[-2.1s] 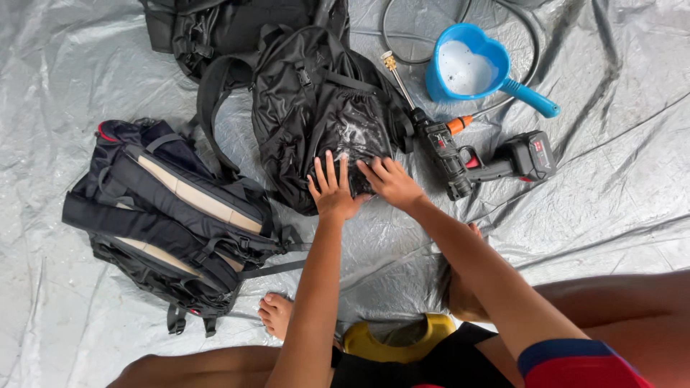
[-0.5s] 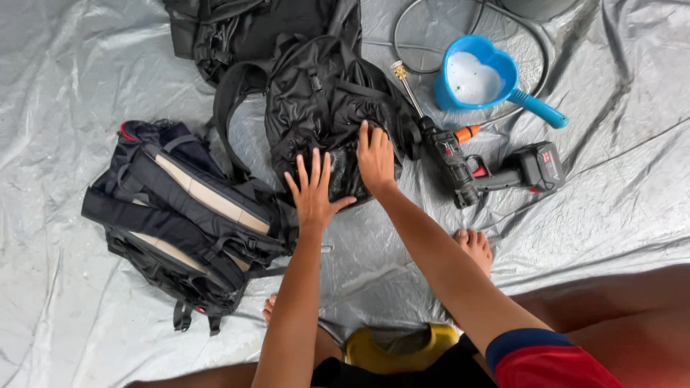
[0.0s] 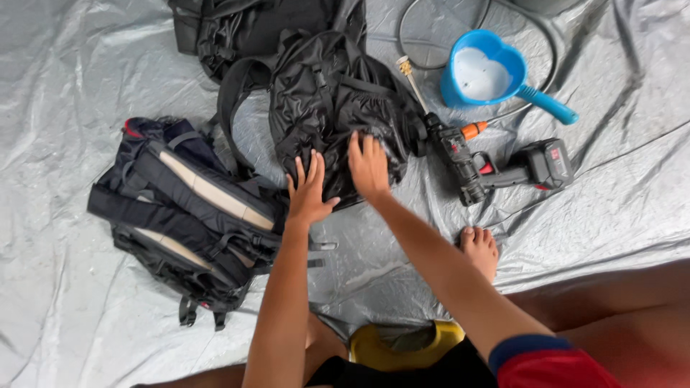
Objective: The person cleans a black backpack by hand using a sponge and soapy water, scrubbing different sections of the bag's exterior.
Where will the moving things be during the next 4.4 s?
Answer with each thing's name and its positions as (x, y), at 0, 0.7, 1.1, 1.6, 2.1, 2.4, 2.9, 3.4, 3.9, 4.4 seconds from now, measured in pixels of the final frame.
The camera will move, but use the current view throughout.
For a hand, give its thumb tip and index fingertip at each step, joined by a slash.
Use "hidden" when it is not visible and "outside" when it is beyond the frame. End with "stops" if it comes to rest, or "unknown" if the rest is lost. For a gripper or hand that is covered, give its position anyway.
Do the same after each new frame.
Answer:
left hand: (338, 199)/(320, 154) (317, 197)/(316, 158) (304, 193)/(306, 158) (298, 195)/(309, 158) (304, 192)/(307, 156) (306, 203)/(307, 155) (304, 201)/(306, 154) (305, 202)/(306, 153) (304, 201)/(306, 154) (298, 193)/(308, 154)
right hand: (349, 148)/(354, 133) (330, 145)/(335, 132) (310, 169)/(317, 153) (303, 203)/(308, 187) (305, 189)/(310, 171) (312, 147)/(317, 130) (307, 163)/(312, 149) (318, 214)/(312, 194) (313, 195)/(313, 172) (304, 193)/(309, 173)

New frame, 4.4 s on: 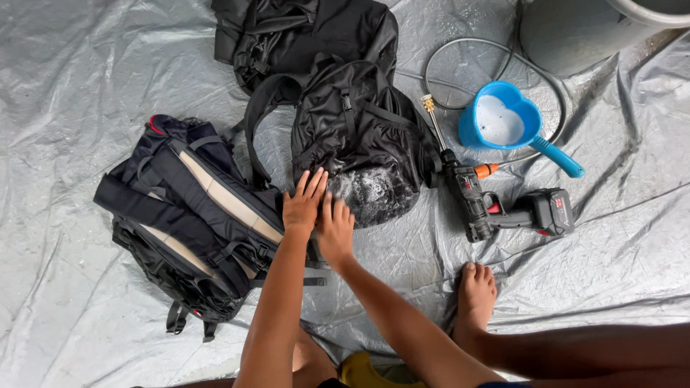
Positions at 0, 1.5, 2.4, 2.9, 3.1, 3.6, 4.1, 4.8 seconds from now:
right hand: (320, 213)/(328, 194) (377, 170)/(384, 152) (325, 222)/(326, 201) (327, 222)/(326, 203) (328, 211)/(326, 193) (321, 219)/(323, 201) (321, 237)/(325, 216) (336, 201)/(336, 180)

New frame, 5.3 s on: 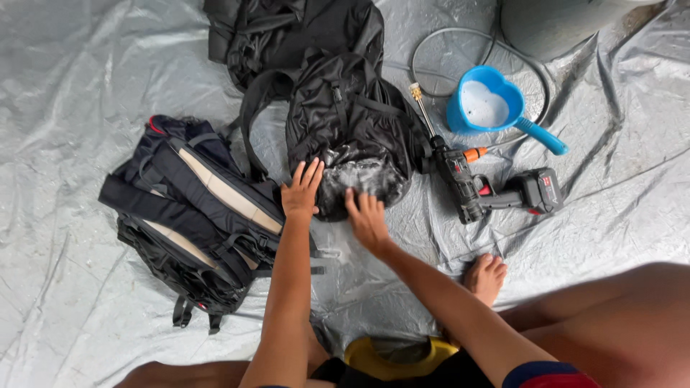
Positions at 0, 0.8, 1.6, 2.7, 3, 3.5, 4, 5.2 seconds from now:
left hand: (314, 210)/(322, 164) (384, 211)/(380, 176) (385, 201)/(376, 175) (377, 206)/(376, 175) (386, 198)/(376, 173) (336, 185)/(335, 174) (345, 219)/(346, 217) (382, 205)/(356, 162)
right hand: (352, 211)/(348, 189) (388, 170)/(385, 152) (390, 188)/(393, 169) (379, 175)/(385, 159) (381, 170)/(383, 152) (387, 171)/(381, 155) (399, 197)/(398, 194) (437, 119)/(455, 96)

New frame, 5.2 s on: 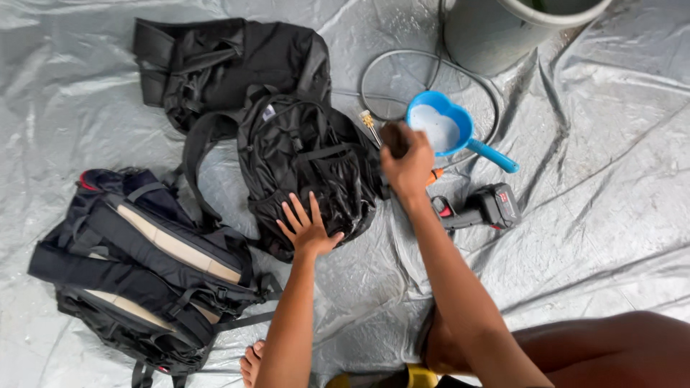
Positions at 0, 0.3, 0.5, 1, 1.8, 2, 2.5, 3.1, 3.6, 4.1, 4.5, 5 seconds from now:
black backpack with small white logo: (307, 175) (326, 175) (326, 175) (326, 175) (317, 176) (306, 177) stops
dark brown scrubbing sponge: (395, 139) (436, 121) (430, 134) (442, 135) (390, 123) (329, 191) hidden hidden hidden hidden hidden hidden
left hand: (341, 234)/(309, 193) (344, 224)/(365, 170) (386, 209)/(404, 156) (388, 200)/(393, 155) (342, 221)/(312, 192) (332, 230)/(294, 201) (335, 241)/(289, 201) (338, 242)/(292, 200) (336, 242)/(292, 199) (321, 240)/(282, 202) (313, 248)/(276, 202) (312, 245)/(278, 201)
right hand: (383, 148)/(398, 124) (430, 135)/(443, 113) (429, 149)/(433, 126) (430, 148)/(425, 144) (386, 136)/(403, 110) (318, 211)/(313, 186) (307, 180)/(303, 166) (312, 168)/(310, 152) (307, 188)/(301, 175) (324, 182)/(321, 168) (298, 227)/(291, 213) (289, 228)/(287, 217)

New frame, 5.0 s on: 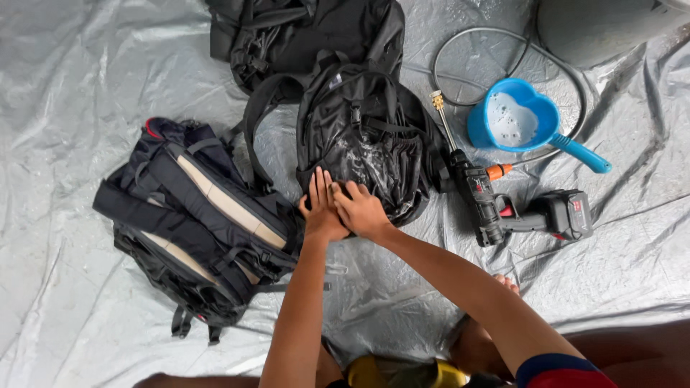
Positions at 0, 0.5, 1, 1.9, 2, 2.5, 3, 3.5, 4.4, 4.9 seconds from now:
right hand: (336, 202)/(336, 191) (335, 177)/(333, 162) (346, 135)/(346, 120) (343, 207)/(342, 192) (345, 202)/(340, 186) (339, 201)/(338, 185) (323, 147)/(324, 131) (348, 129)/(349, 114) (351, 203)/(342, 188) (360, 154)/(364, 136)

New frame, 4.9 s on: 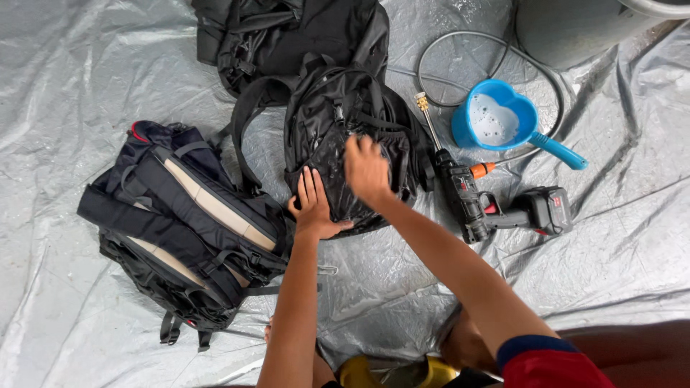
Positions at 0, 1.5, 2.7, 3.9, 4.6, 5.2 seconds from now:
left hand: (352, 225)/(317, 171) (350, 224)/(316, 170) (354, 222)/(318, 170) (345, 223)/(317, 167) (351, 220)/(328, 175) (369, 206)/(352, 168)
right hand: (349, 155)/(352, 138) (345, 180)/(341, 164) (335, 140)/(324, 129) (356, 205)/(348, 191) (347, 178)/(350, 160) (374, 170)/(373, 150)

